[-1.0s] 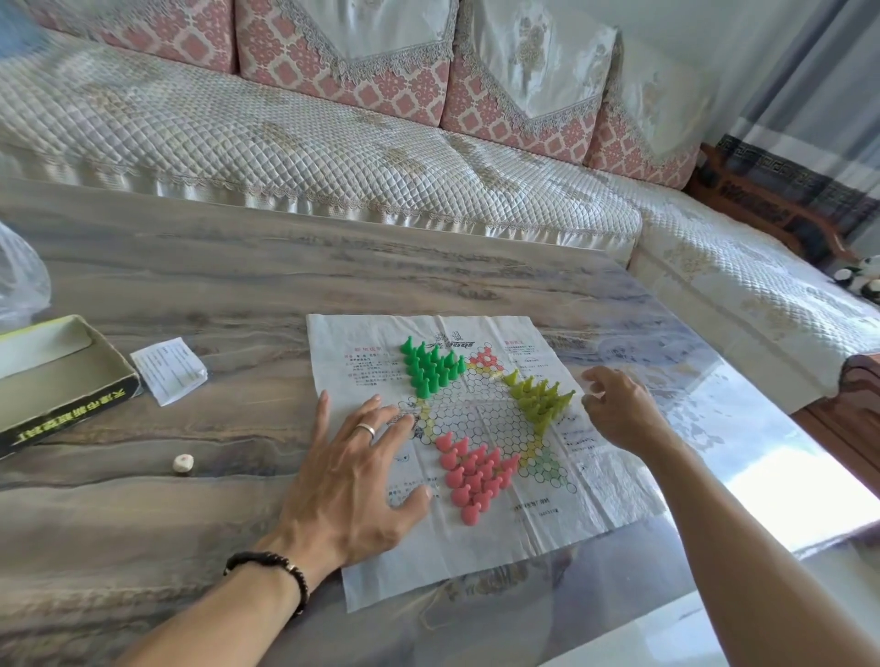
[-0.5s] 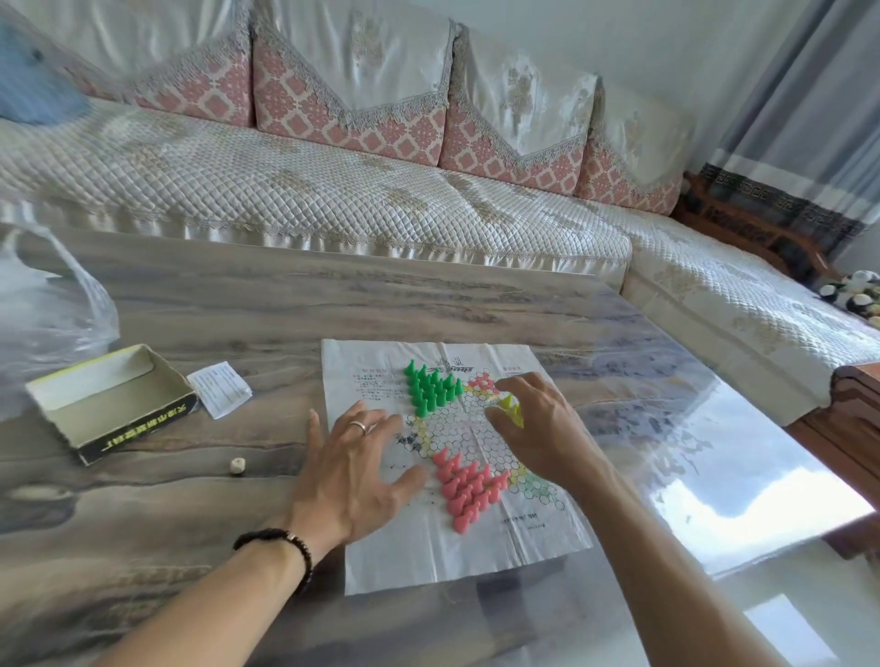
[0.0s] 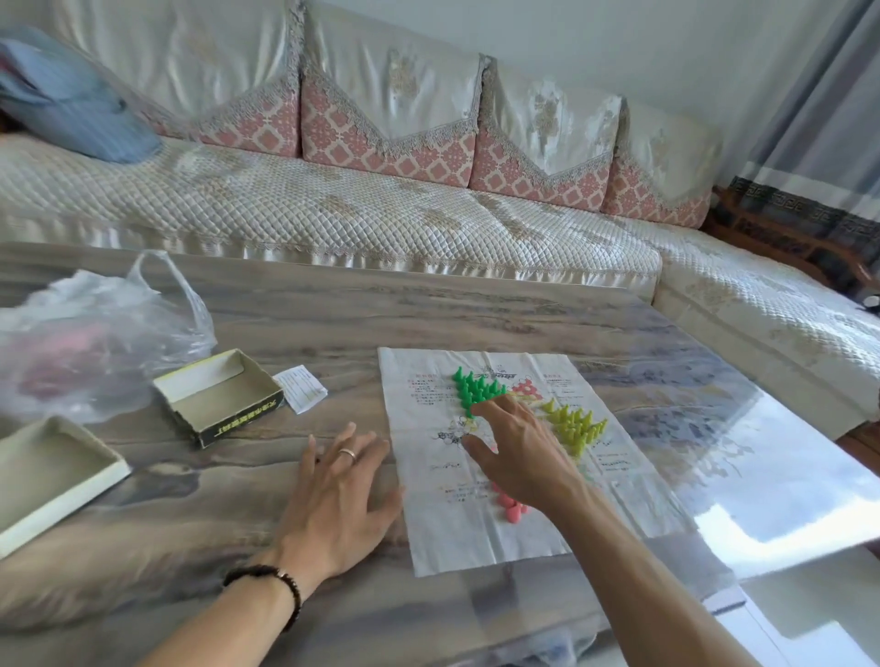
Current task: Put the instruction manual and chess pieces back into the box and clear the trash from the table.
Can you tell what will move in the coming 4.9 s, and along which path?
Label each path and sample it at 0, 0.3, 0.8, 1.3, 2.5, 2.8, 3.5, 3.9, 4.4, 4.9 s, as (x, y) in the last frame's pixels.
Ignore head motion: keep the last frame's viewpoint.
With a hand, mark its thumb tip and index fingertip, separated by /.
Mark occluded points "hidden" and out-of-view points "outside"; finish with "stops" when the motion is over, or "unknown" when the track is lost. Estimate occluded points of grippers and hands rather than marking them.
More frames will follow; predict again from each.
small white instruction slip: (300, 388) (300, 388) (300, 388) (317, 401) (61, 490) (61, 490) hidden hidden hidden hidden
yellow printed box lid: (219, 395) (219, 395) (219, 395) (219, 395) (224, 395) (236, 401) (152, 474) (160, 487) (154, 500) (156, 505)
white cardboard box tray: (48, 479) (48, 479) (48, 479) (48, 479) (96, 485) (131, 506) (106, 556) hidden hidden hidden
left hand: (402, 485)/(391, 438) (299, 507)/(286, 466) (325, 428)/(314, 389) (291, 421)/(301, 427) (78, 539)/(37, 417) (123, 495)/(93, 401) (123, 441)/(80, 449) (132, 453)/(114, 465) (127, 439)/(96, 476) (139, 555)/(131, 444)
right hand: (463, 431)/(469, 401) (360, 455)/(364, 421) (349, 423)/(346, 422) (354, 419)/(353, 417) (225, 443)/(212, 421) (254, 428)/(240, 431) (171, 440)/(156, 458) (172, 434)/(186, 425) (159, 442)/(177, 486) (158, 458)/(192, 428)

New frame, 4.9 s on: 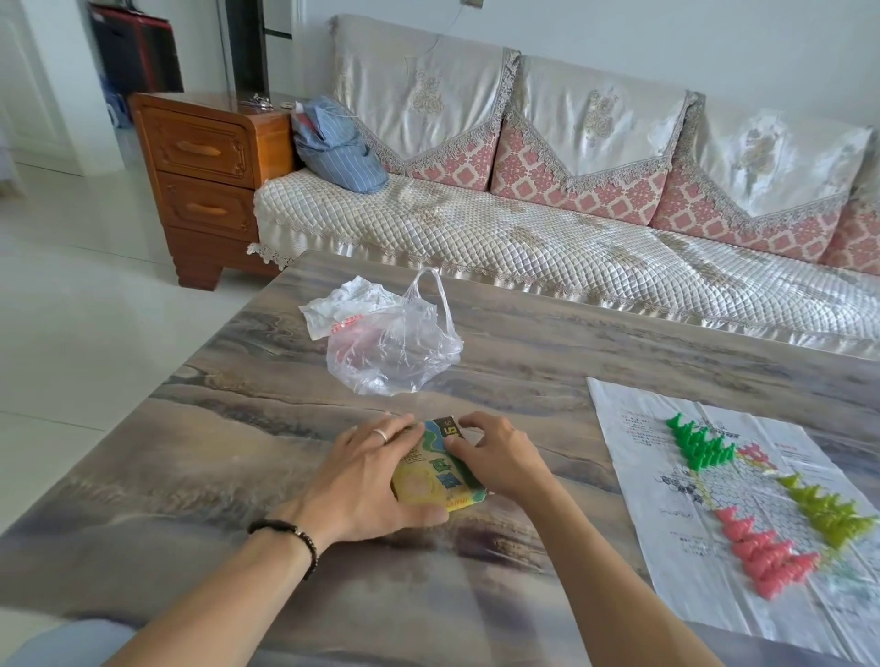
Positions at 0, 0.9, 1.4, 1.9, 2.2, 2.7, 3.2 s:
yellow printed box lid: (436, 470) (229, 384) (212, 370) (212, 370) (212, 370) hidden hidden
clear plastic bag with red print: (393, 347) (393, 347) (426, 334) (448, 323) (485, 304) outside outside
crumpled white tissue: (346, 304) (346, 304) (346, 304) (377, 308) (412, 322) (869, 501) outside
left hand: (450, 507)/(423, 417) (212, 406)/(223, 361) (341, 324)/(339, 296) (366, 317)/(368, 317) (394, 314)/(403, 302) (860, 487)/(847, 463) outside
right hand: (444, 433)/(456, 415) (245, 375)/(282, 352) (395, 370)/(399, 349) (450, 343)/(444, 341) (498, 329)/(493, 329) outside outside

